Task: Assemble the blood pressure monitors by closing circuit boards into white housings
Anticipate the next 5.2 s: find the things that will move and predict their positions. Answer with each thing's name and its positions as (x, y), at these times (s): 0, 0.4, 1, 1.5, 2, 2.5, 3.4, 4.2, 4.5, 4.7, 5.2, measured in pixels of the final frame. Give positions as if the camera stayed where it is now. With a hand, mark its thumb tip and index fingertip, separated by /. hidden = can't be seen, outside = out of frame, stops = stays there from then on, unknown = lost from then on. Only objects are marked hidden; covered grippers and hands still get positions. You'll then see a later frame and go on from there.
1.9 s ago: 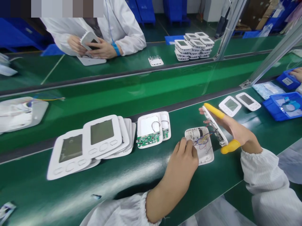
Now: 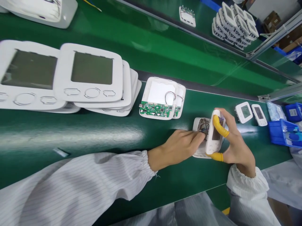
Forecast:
white monitor front panel with screen and circuit board: (215, 133) (213, 132) (214, 134) (212, 134) (216, 133) (216, 139) (199, 139) (200, 142) stops
white rear housing with pump and wires: (202, 138) (201, 138) (201, 139) (200, 138) (201, 139) (201, 141) (196, 143) (201, 150) (199, 146) (197, 144) (192, 145)
left hand: (196, 136)/(199, 144) (197, 137)/(199, 144) (199, 138)/(199, 141) (192, 137)/(196, 144) (194, 141)/(198, 134) (194, 140)/(203, 132) (190, 138)/(191, 120) (190, 160)/(217, 128) (191, 159)/(216, 127) (192, 159)/(216, 128) (192, 166)/(215, 131)
right hand: (206, 151)/(210, 119) (204, 151)/(209, 120) (205, 152)/(207, 125) (203, 152)/(202, 130) (203, 153)/(209, 120) (203, 155)/(211, 120) (202, 150)/(208, 135) (213, 145)/(209, 137) (200, 149)/(194, 141) (191, 149)/(186, 145) (159, 171)/(171, 152)

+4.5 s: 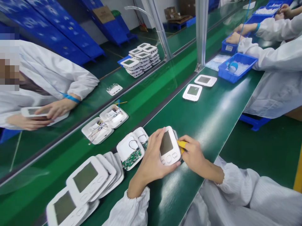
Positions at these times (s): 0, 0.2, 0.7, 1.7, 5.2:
white monitor front panel with screen and circuit board: (168, 146) (167, 147) (171, 146) (164, 153) outside
white rear housing with pump and wires: (175, 148) (173, 148) (172, 151) (166, 158) outside
left hand: (178, 160)/(166, 129) (178, 160)/(167, 130) (183, 163)/(171, 130) (177, 165)/(160, 137) (133, 202)/(159, 208)
right hand: (180, 148)/(171, 147) (175, 154)/(170, 155) (168, 188)/(169, 168) (177, 164)/(170, 147) (169, 164)/(151, 152)

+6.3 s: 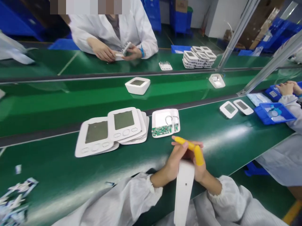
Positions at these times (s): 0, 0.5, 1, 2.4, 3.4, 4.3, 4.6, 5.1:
white monitor front panel with screen and circuit board: (181, 191) (181, 184) (185, 159) (222, 86) (204, 88) (186, 72) (175, 71) (177, 67)
white rear housing with pump and wires: (186, 191) (185, 186) (188, 162) (222, 90) (209, 89) (190, 79) (178, 80) (180, 76)
white rear housing with pump and wires: (217, 80) (217, 80) (217, 80) (217, 80) hidden (210, 109) (202, 121) (201, 120)
left hand: (189, 138)/(203, 144) (183, 174)/(185, 151) (177, 168)/(176, 156) (233, 89)/(218, 83) (192, 74)/(199, 83) (180, 78)/(182, 74) (171, 74)/(169, 72) (177, 67)/(175, 67)

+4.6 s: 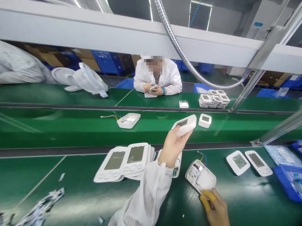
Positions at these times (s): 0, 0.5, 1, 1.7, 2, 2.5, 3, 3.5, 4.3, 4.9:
white monitor front panel with screen and circuit board: (184, 124) (187, 120) (184, 123) (188, 137) stops
white rear housing with pump and wires: (186, 129) (189, 125) (184, 127) (187, 142) stops
white rear housing with pump and wires: (201, 177) (198, 178) (199, 180) (193, 201) (164, 221) outside outside stops
white monitor front panel with screen and circuit board: (238, 162) (238, 162) (238, 162) (238, 162) (238, 162) (242, 162) (210, 194) outside outside outside
left hand: (180, 126)/(180, 122) (187, 119)/(186, 117) (185, 118)/(184, 117) outside/(176, 211) outside/(157, 207) outside outside outside (143, 222)/outside (151, 216)/(156, 219)
right hand: (204, 197)/(201, 193) (200, 196)/(197, 192) (206, 190)/(210, 179) (187, 223)/(204, 193) outside/(200, 199) (236, 153)/(235, 152) unknown

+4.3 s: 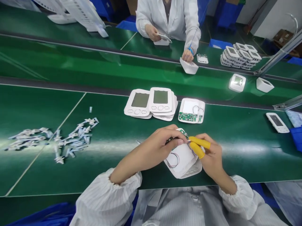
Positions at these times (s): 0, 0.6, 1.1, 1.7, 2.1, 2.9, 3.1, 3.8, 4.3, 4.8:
white monitor front panel with screen and circuit board: (179, 154) (182, 150) (183, 148) (185, 146) (186, 146) (186, 146) (186, 146) (185, 150) (184, 155) (184, 157)
left hand: (184, 139)/(188, 146) (189, 137)/(192, 141) (182, 136)/(180, 127) (183, 135)/(180, 130) (185, 135)/(181, 130) (182, 138)/(182, 130) (182, 139)/(183, 131) (182, 141)/(182, 132) (182, 141)/(182, 144) (185, 146)/(185, 147)
right hand: (191, 145)/(188, 142) (192, 143)/(189, 136) (190, 142)/(186, 141) (190, 142)/(188, 144) (191, 143)/(189, 144) (190, 145)/(188, 144) (190, 147)/(189, 145) (189, 148)/(187, 147) (187, 149)/(186, 151) (189, 152)/(187, 154)

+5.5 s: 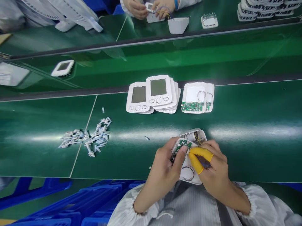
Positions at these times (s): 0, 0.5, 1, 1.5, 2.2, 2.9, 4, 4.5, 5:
white monitor front panel with screen and circuit board: (186, 161) (187, 163) (183, 160) (185, 134) (177, 146) (174, 152) (179, 161) (181, 161) (182, 158)
left hand: (187, 145)/(189, 144) (187, 149)/(190, 147) (182, 143)/(183, 143) (194, 119)/(190, 123) (184, 128)/(181, 132) (180, 133)/(177, 134) (182, 149)/(190, 150) (187, 152)/(189, 160) (188, 152)/(189, 157)
right hand: (193, 152)/(189, 154) (194, 152)/(190, 157) (192, 150)/(191, 154) (172, 172)/(166, 173) (193, 155)/(188, 153) (192, 153)/(186, 153) (193, 152)/(188, 154) stops

